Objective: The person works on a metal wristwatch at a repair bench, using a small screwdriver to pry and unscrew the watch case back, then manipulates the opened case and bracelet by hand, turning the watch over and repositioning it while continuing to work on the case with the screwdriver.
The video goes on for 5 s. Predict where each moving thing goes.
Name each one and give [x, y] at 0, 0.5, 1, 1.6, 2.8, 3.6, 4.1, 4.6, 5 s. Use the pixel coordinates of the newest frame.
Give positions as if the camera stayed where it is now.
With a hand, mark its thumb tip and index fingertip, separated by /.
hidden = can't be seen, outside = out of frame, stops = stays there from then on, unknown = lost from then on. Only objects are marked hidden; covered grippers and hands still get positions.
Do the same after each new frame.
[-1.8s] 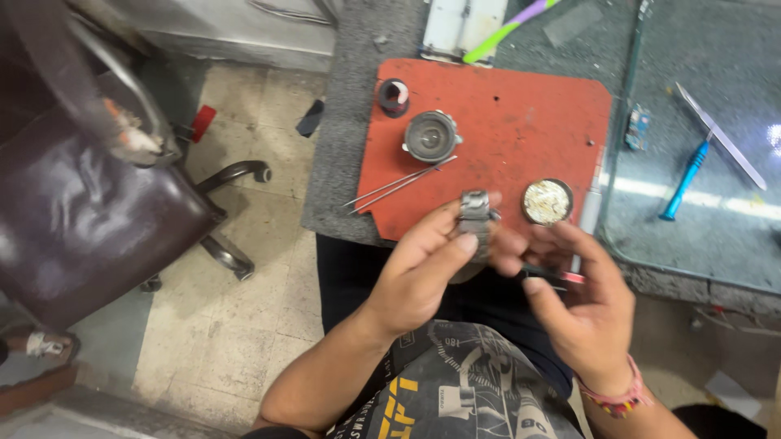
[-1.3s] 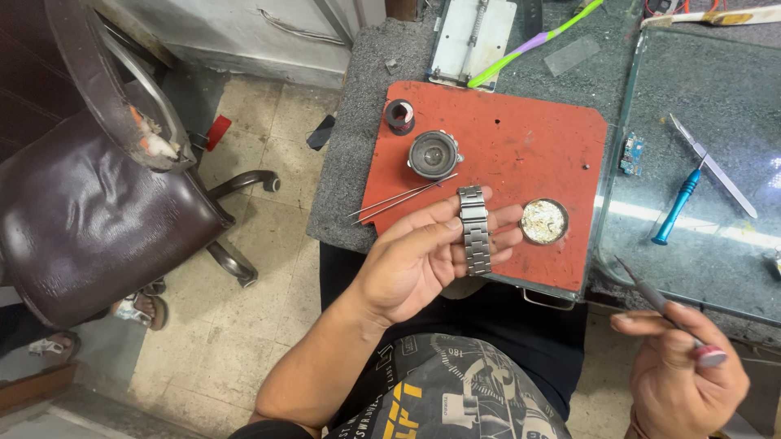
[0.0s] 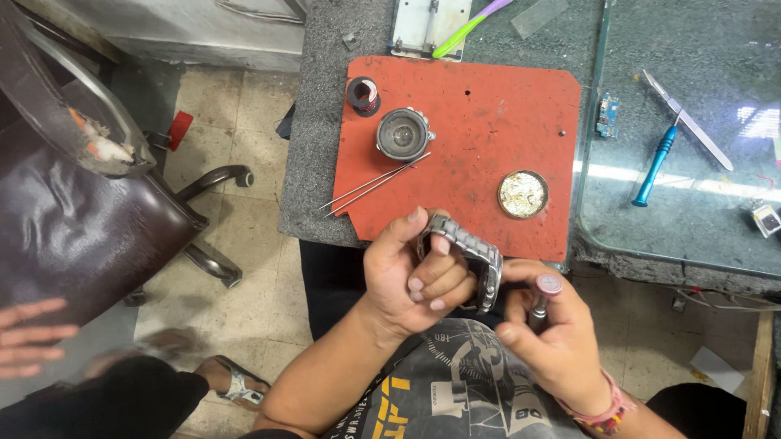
metal wristwatch with link bracelet: [470, 259] [484, 283] [493, 301] [481, 301] [459, 263] [458, 263] [464, 282] [501, 298] [498, 286]
gray precision screwdriver with red cap: [542, 305] [557, 315] [558, 321] [549, 324] [559, 309] [557, 309] [533, 316] [550, 266] [564, 272]
left hand: [413, 208]/[431, 250] [446, 276]/[465, 254] [473, 336]/[491, 269] [483, 352]/[490, 281] [474, 303]/[462, 252] [474, 304]/[463, 250] [473, 320]/[478, 265] [494, 291]/[496, 294] [495, 297]/[490, 289]
right hand: [500, 324]/[508, 275] [483, 329]/[520, 267] [489, 336]/[517, 277] [486, 337]/[508, 277] [527, 306]/[557, 309] [526, 304]/[554, 310] [490, 305]/[496, 284] [522, 273]/[518, 261] [527, 280]/[515, 261]

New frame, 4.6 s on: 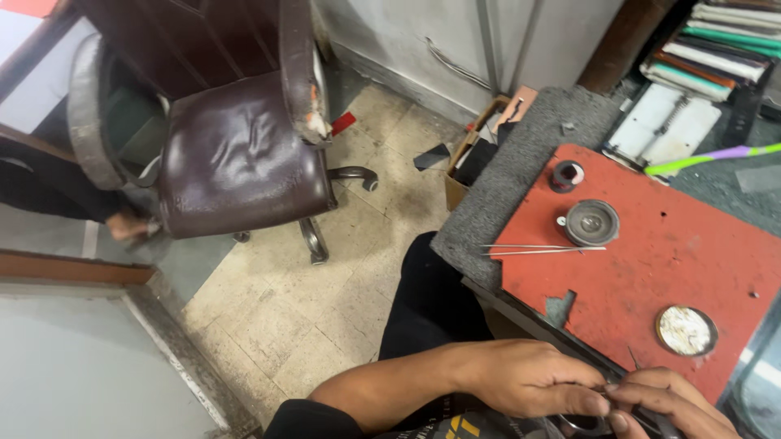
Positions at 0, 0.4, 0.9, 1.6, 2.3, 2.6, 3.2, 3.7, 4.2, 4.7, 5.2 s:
metal wristwatch with link bracelet: [588, 421] [592, 407] [573, 323] [595, 303] [581, 324] [585, 328] [587, 330] [589, 333] [588, 332] [578, 330] [585, 328]
gray precision screwdriver with red cap: [654, 420] [671, 436] outside outside outside outside outside outside outside outside outside
left hand: [599, 410]/[588, 414] [605, 416]/[587, 405] [556, 305]/[607, 284] [590, 300]/[613, 263] [598, 351]/[604, 290] [616, 364]/[605, 297] [615, 367]/[607, 301] [614, 364]/[610, 305] [603, 359]/[604, 305] [581, 353]/[588, 273] [603, 369]/[590, 296]
right hand: [615, 409]/[617, 395] [620, 420]/[615, 392] outside [381, 426]/[349, 322] outside outside [638, 407]/[670, 422] [632, 401]/[664, 418] [607, 392]/[646, 410] outside outside

